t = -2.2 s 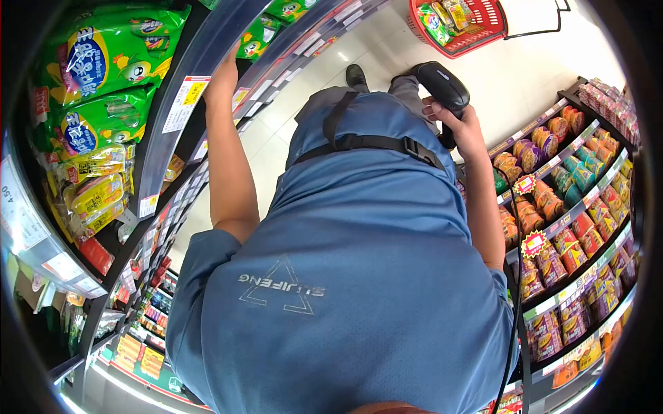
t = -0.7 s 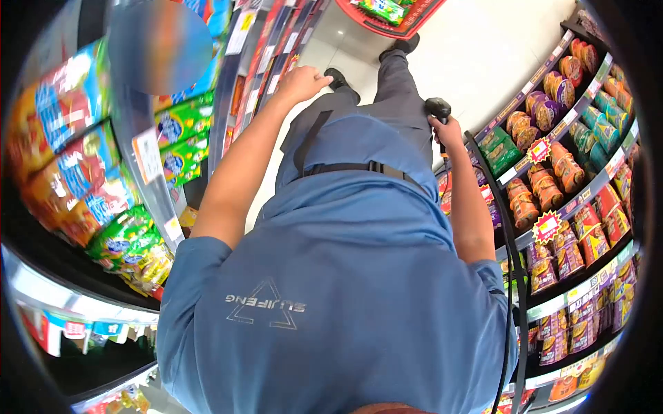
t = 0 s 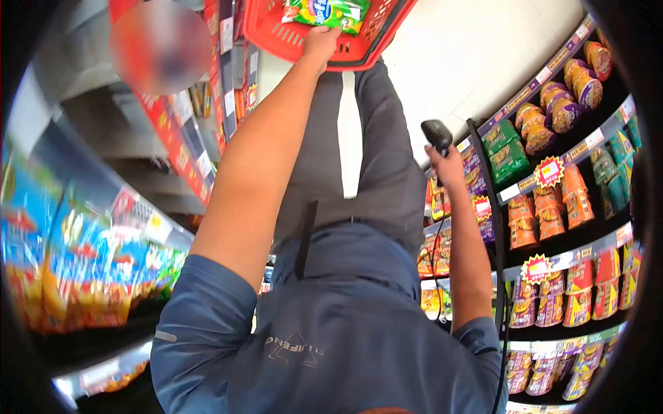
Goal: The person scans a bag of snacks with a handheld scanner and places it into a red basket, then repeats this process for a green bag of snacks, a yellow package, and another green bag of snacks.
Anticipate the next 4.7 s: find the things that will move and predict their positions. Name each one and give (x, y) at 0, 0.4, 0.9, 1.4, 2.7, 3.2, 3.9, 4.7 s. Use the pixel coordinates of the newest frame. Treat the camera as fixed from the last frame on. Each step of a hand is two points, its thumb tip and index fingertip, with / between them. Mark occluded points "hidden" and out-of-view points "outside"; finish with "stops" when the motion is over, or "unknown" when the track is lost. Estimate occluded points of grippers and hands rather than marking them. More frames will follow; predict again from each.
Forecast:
black handheld barcode scanner: (437, 136) (424, 135) (440, 135) (463, 349) (309, 335) (294, 343) (291, 343) (298, 323)
green bag of corn sausages: (325, 11) (327, 11) outside outside (259, 327) (258, 325) (256, 322) (203, 281)
left hand: (341, 28)/(336, 31) (322, 3)/(324, 11) (335, 7)/outside unknown
right hand: (427, 147)/(433, 152) (415, 145)/(419, 147) (428, 147)/(433, 150) (438, 361)/(455, 344) (313, 337)/(310, 325) (302, 342)/(293, 336) (300, 342)/(291, 335) (302, 323)/(295, 314)

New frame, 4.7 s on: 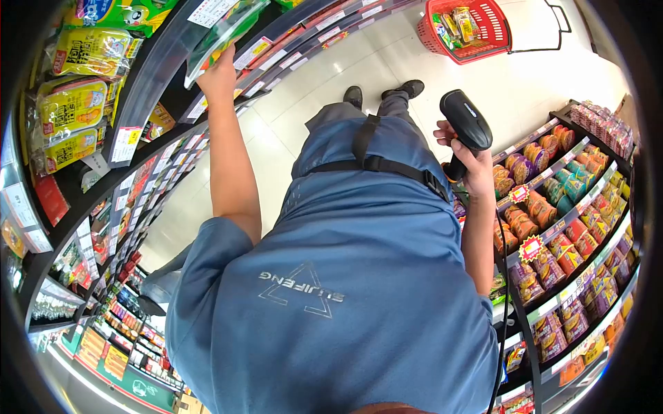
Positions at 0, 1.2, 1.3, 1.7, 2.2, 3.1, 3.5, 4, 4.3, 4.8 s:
black handheld barcode scanner: (466, 122) (453, 116) (457, 117) (467, 143) (478, 148) (465, 105) (457, 98) (464, 100) (484, 93) (565, 98)
green bag of corn sausages: (226, 36) (237, 17) (237, 16) (243, 18) stops
green bag of corn sausages: (444, 34) (444, 34) (444, 34) (444, 34) (444, 34) (444, 34) (433, 37) (447, 34) (482, 29) hidden
left hand: (233, 45)/(218, 35) (235, 25)/(218, 28) (230, 27)/(210, 37) (381, 69)/(373, 59) (394, 57)/(385, 56) (454, 34)/(449, 35) (433, 36)/(426, 38) (451, 33)/(443, 32) (481, 30)/(476, 24) unknown
right hand: (453, 142)/(451, 118) (442, 133)/(440, 116) (446, 132)/(443, 118) (458, 146)/(457, 150) (471, 146)/(471, 154) (466, 101)/(461, 111) (459, 95)/(455, 100) (465, 97)/(461, 103) (485, 92)/(480, 97) (564, 104)/(560, 100)

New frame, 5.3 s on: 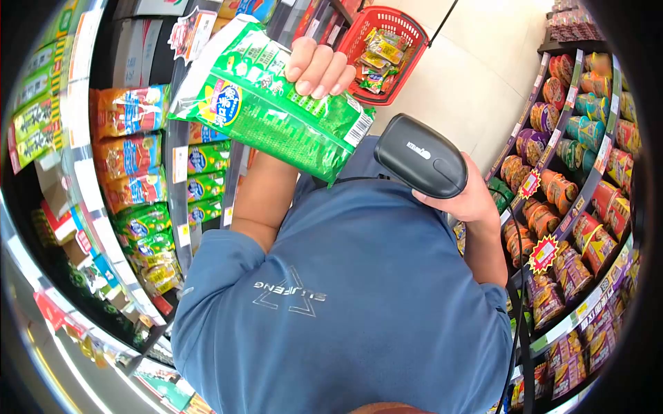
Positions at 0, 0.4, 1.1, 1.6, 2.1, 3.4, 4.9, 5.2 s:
black handheld barcode scanner: (421, 156) (417, 162) (326, 199) (252, 235) (256, 237) (270, 234) (408, 153) (405, 136)
green bag of corn sausages: (271, 103) (275, 140) (267, 191) (222, 233) (209, 243) (213, 221) (206, 218) (206, 218)
left hand: (294, 66)/(289, 81) (293, 106)/(296, 117) (258, 212)/(260, 180) (225, 244)/(217, 229) (213, 246)/(204, 243) (202, 228)/(195, 224) (257, 215)/(260, 215) (289, 140)/(291, 143)
right hand: (416, 197)/(415, 177) (412, 202)/(407, 169) (325, 225)/(327, 197) (258, 251)/(255, 238) (262, 252)/(259, 239) (273, 249)/(274, 237) (399, 160)/(406, 163) (399, 144)/(406, 149)

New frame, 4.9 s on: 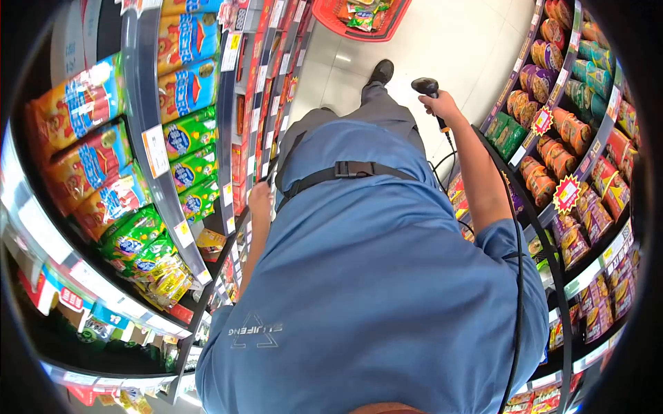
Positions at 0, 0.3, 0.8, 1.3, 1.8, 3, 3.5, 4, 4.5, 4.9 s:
black handheld barcode scanner: (427, 90) (424, 71) (434, 63) (420, 66) (421, 62) (535, 32) (440, 153) (299, 282) (320, 254) (339, 275)
yellow and clear sausage pack: hidden (365, 0) (365, 0) (365, 0) outside outside (282, 60) (255, 210) (268, 251) (283, 282)
left hand: (261, 186)/(264, 185) (287, 91)/(288, 94) (360, 1)/(360, 7) outside outside unknown
right hand: (419, 98)/(425, 101) (418, 81)/(425, 85) (426, 67)/(431, 76) (415, 69)/(419, 71) (416, 64)/(419, 67) (543, 72)/(528, 37) (440, 205)/(433, 163) (302, 305)/(286, 246) (329, 274)/(322, 244) (347, 294)/(337, 261)

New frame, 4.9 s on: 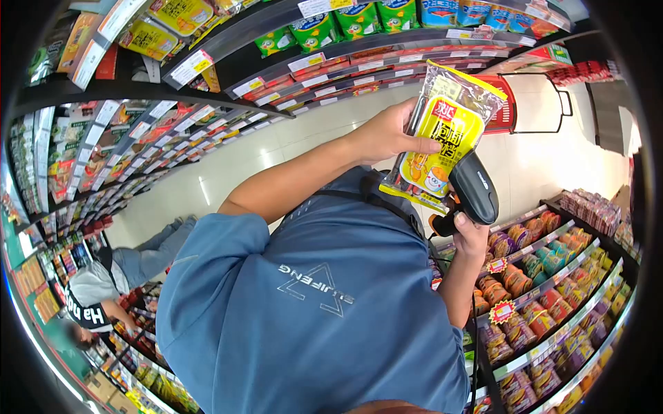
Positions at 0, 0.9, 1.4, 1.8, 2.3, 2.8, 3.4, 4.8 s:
black handheld barcode scanner: (472, 189) (329, 90) (337, 117) (338, 119) (341, 118) (349, 118) (403, 131) (495, 158)
yellow and clear sausage pack: (443, 138) (269, 66) (268, 82) (248, 77) (231, 72) (237, 72) (236, 65) (236, 65)
left hand: (439, 150)/(444, 112) (258, 83)/(259, 59) (264, 91)/(267, 77) (243, 75)/(244, 62) (211, 57)/(213, 53) (211, 45)/(217, 43) (281, 77)/(277, 66) (475, 107)/(473, 108)
right hand: (456, 219)/(464, 181) (308, 115)/(332, 81) (319, 138)/(334, 111) (321, 141)/(333, 117) (325, 137)/(334, 125) (334, 140)/(342, 129) (390, 152)/(395, 140) (494, 154)/(492, 155)

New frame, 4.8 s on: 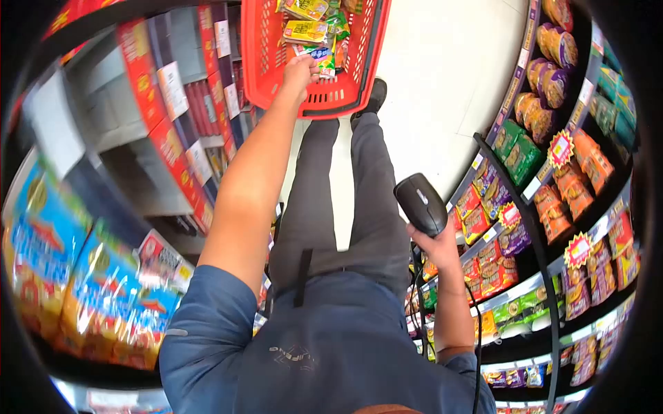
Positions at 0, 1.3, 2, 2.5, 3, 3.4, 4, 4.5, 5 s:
black handheld barcode scanner: (421, 205) (457, 271) outside outside outside (327, 413) (287, 396) (281, 389) (278, 382)
yellow and clear sausage pack: (306, 32) (313, 128) outside outside outside (295, 402) (263, 385) (248, 379) (250, 380)
left hand: (312, 57)/(313, 56) (153, 123)/(332, 67) unknown
right hand: (408, 229)/(411, 216) (436, 303)/(444, 287) outside outside/(430, 412) outside (332, 409)/(319, 407) (295, 397)/(280, 389) (291, 387)/(280, 383) (287, 381)/(279, 377)

